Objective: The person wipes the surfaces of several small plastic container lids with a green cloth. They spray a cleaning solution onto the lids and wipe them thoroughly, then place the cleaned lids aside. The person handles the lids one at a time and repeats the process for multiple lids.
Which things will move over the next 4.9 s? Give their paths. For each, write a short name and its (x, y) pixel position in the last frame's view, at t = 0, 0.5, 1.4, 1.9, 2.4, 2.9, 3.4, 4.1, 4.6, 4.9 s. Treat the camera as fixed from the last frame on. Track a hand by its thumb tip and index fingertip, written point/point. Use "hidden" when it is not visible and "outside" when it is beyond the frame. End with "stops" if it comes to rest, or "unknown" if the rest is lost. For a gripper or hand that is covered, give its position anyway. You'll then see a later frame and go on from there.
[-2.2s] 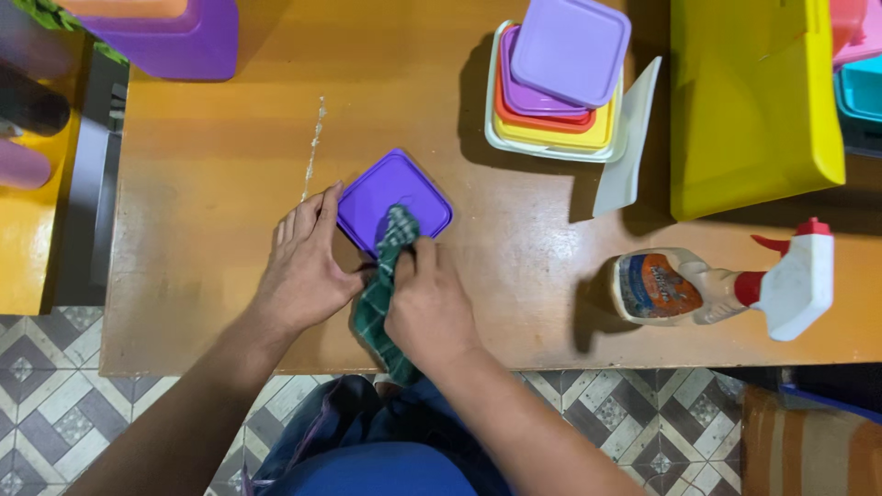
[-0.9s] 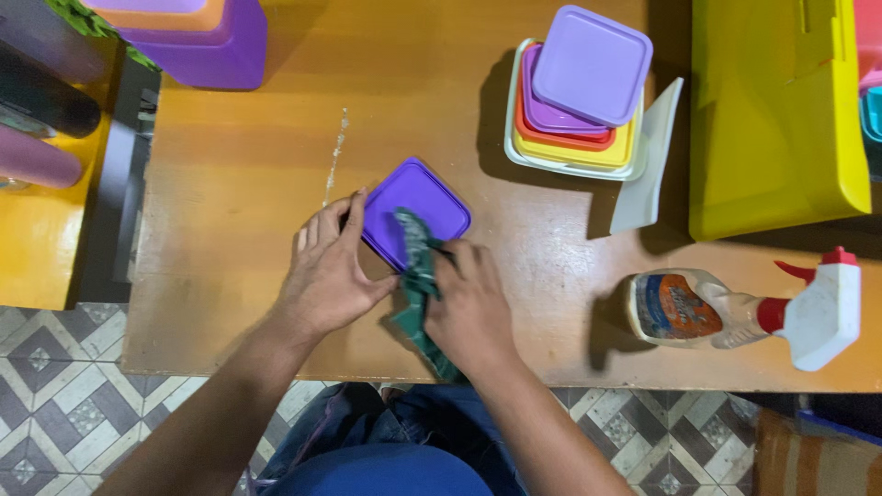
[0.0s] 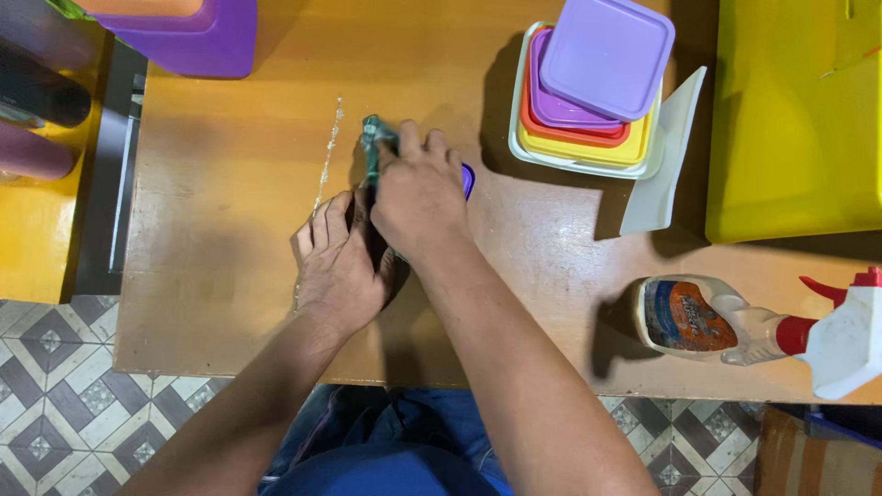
dark purple square lid: (430, 193) (411, 188) (422, 205) (408, 246) (406, 236) (404, 220) (413, 220) (424, 226) (426, 227) (418, 223)
green checked cloth: (376, 158) (430, 242) (468, 322) (474, 316) (479, 312) (409, 251) (377, 261) (436, 239) (424, 295) (423, 224)
left hand: (400, 249)/(357, 186) (393, 246)/(353, 185) (418, 242)/(360, 194) (399, 295)/(401, 255) (398, 303)/(346, 196) (389, 284)/(343, 191) (373, 286)/(340, 192) (411, 290)/(364, 196) (404, 282)/(388, 213) (395, 279)/(373, 202)
right hand: (389, 196)/(391, 160) (445, 224)/(461, 190) (483, 302)/(494, 275) (497, 293)/(505, 272) (499, 290)/(509, 270) (417, 253)/(420, 212) (401, 276)/(389, 253) (455, 226)/(457, 198) (433, 283)/(449, 266) (429, 223)/(436, 182)

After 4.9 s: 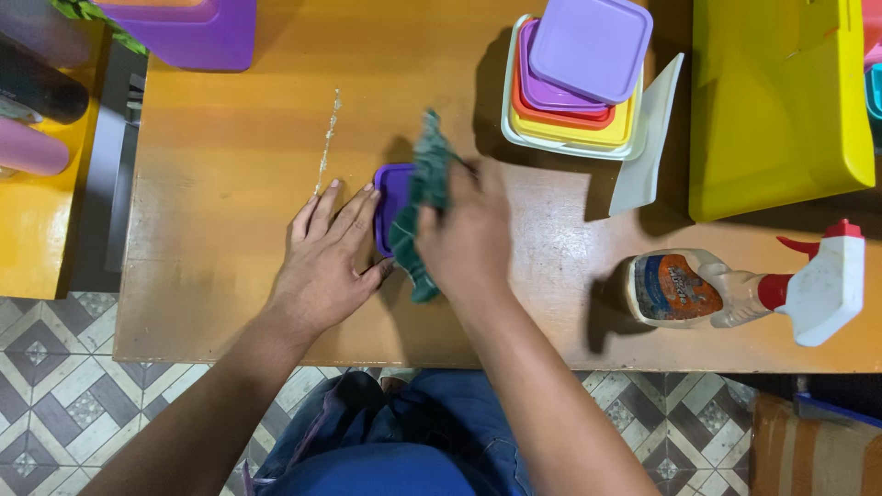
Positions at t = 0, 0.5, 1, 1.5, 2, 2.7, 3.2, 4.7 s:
dark purple square lid: (416, 209) (413, 208) (420, 213) (419, 212) (413, 204) (420, 208) (422, 203) (434, 233)
green checked cloth: (422, 207) (417, 209) (431, 277) (399, 270) (424, 250) (341, 235) (381, 157) (388, 253)
left hand: (393, 263)/(373, 188) (399, 259)/(373, 190) (401, 265)/(370, 195) (409, 325)/(407, 248) (425, 295)/(433, 245) (351, 244)/(342, 209) (383, 191)/(391, 150) (338, 205)/(378, 222)
right hand: (427, 206)/(434, 166) (437, 191)/(440, 159) (452, 275)/(468, 235) (427, 274)/(413, 257) (452, 275)/(456, 216) (447, 252)/(460, 215) (442, 243)/(464, 201) (408, 273)/(446, 218)

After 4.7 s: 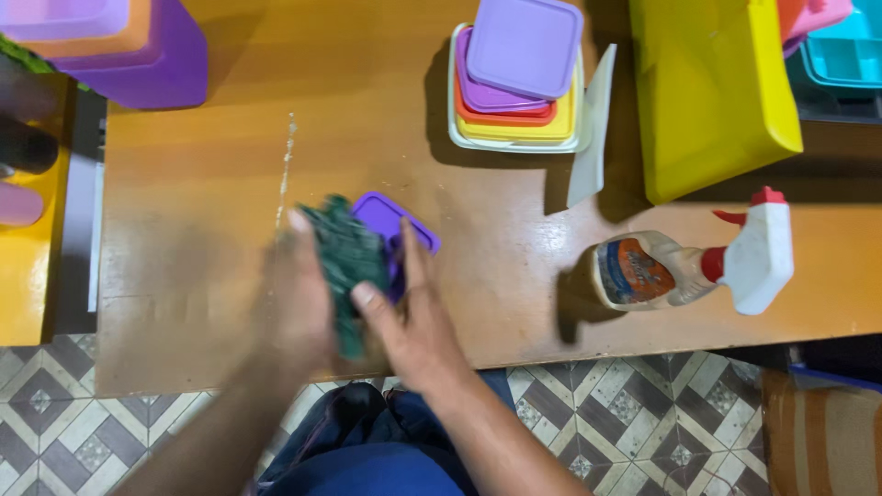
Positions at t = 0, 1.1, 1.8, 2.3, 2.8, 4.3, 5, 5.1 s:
dark purple square lid: (390, 241) (387, 239) (389, 243) (389, 239) (383, 246) (196, 226) (186, 222) (184, 217)
green checked cloth: (349, 265) (351, 260) (359, 276) (344, 252) (400, 232) (438, 249) (243, 226) (239, 217)
left hand: (296, 223)/(341, 236) (381, 307)/(324, 224) (357, 303)/(326, 226) (372, 304)/(327, 224) (403, 315)/(327, 226) (251, 265)/(133, 237) (232, 267)/(109, 234) (227, 269)/(111, 233)
right hand: (366, 282)/(401, 225) (362, 284)/(352, 244) (372, 306)/(381, 276) (350, 269)/(353, 252) (403, 257)/(419, 233) (430, 260)/(454, 234) (236, 268)/(223, 220) (227, 262)/(215, 213)

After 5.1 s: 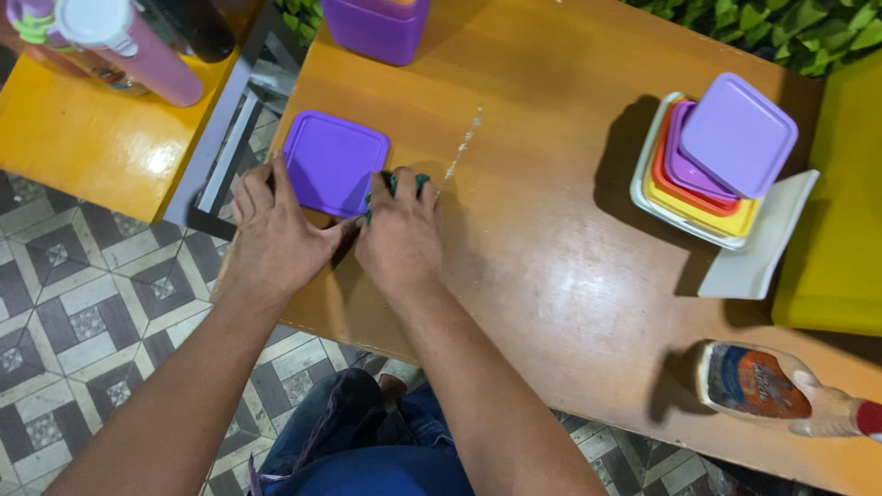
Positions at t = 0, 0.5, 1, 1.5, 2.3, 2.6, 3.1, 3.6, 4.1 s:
green checked cloth: (397, 187) (390, 180) (452, 239) (624, 319) (713, 365) stops
lavender square lid: (737, 135) (737, 135) (737, 135) (737, 135) (737, 135) (741, 145) (726, 163) (682, 155) (530, 244)
left hand: (358, 228)/(273, 156) (355, 210)/(271, 145) (359, 228)/(271, 159) (352, 282)/(308, 232) (638, 199)/(625, 173) (665, 179)/(661, 132) (682, 170)/(670, 145) (623, 172)/(609, 162) (481, 263)/(471, 257)
right hand: (369, 225)/(377, 176) (364, 216)/(379, 163) (436, 258)/(460, 217) (585, 327)/(620, 297) (770, 214)/(763, 223) (760, 194)/(747, 212) (740, 211)/(723, 233) (721, 212)/(711, 226) (571, 285)/(567, 297)

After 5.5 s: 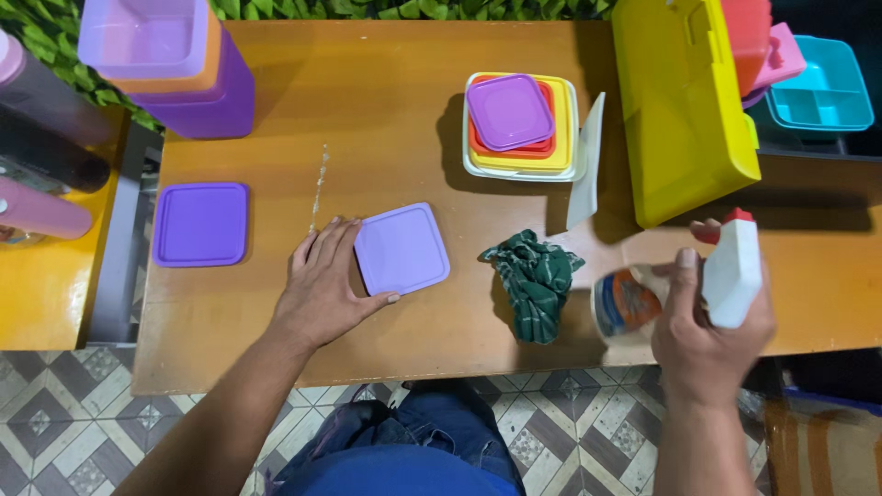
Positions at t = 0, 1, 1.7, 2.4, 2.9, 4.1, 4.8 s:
green checked cloth: (532, 282) (532, 282) (532, 282) (532, 282) (519, 252) (387, 271) (396, 273)
spray bottle with white and red trigger: (675, 292) (579, 345) (652, 300) (638, 297) stops
left hand: (398, 300)/(356, 219) (397, 296)/(351, 218) (400, 298)/(357, 218) (402, 305)/(361, 220) (399, 313)/(361, 223) (389, 305)/(354, 221) (378, 304)/(358, 221)
right hand: (680, 258)/(711, 225) (580, 315)/(597, 270) (671, 276)/(692, 229) (524, 361)/(551, 321) (511, 276)/(533, 244) (386, 298)/(386, 291) (400, 293)/(400, 287)

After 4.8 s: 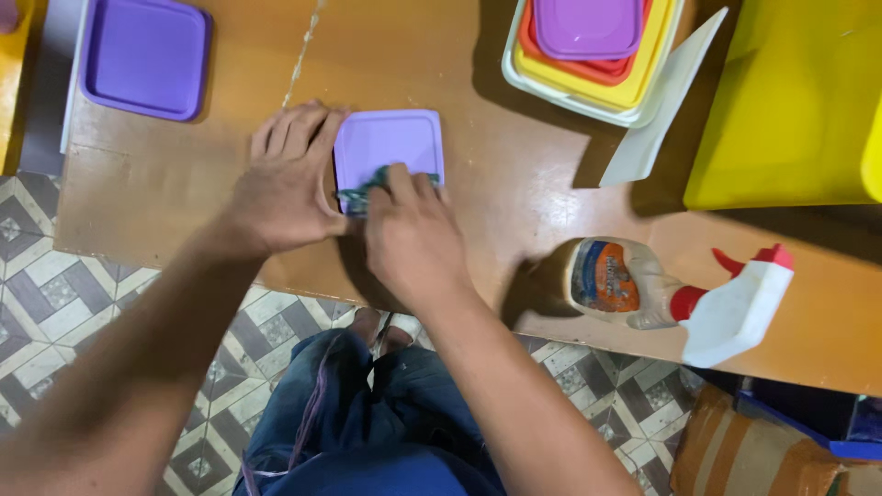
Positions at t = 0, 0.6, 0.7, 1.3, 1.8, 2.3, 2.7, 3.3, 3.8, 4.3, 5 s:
green checked cloth: (378, 192) (386, 189) (392, 182) (360, 174) (410, 156) (391, 147) (389, 167) (343, 157) (375, 215) (399, 205) (399, 117)
left hand: (354, 220)/(343, 110) (378, 244)/(326, 137) (387, 249)/(322, 133) (349, 221)/(334, 145) (387, 241)/(331, 129) (387, 230)/(328, 131) (386, 224)/(337, 131) (376, 217)/(340, 139) (388, 229)/(331, 133) (407, 235)/(330, 129) (397, 233)/(329, 129)
right hand: (381, 215)/(383, 207) (394, 237)/(405, 169) (396, 213)/(417, 159) (355, 222)/(374, 164) (401, 200)/(424, 157) (387, 187)/(409, 150) (399, 206)/(414, 162) (357, 207)/(356, 168) (405, 247)/(394, 221) (412, 239)/(421, 191) (400, 136)/(403, 116)

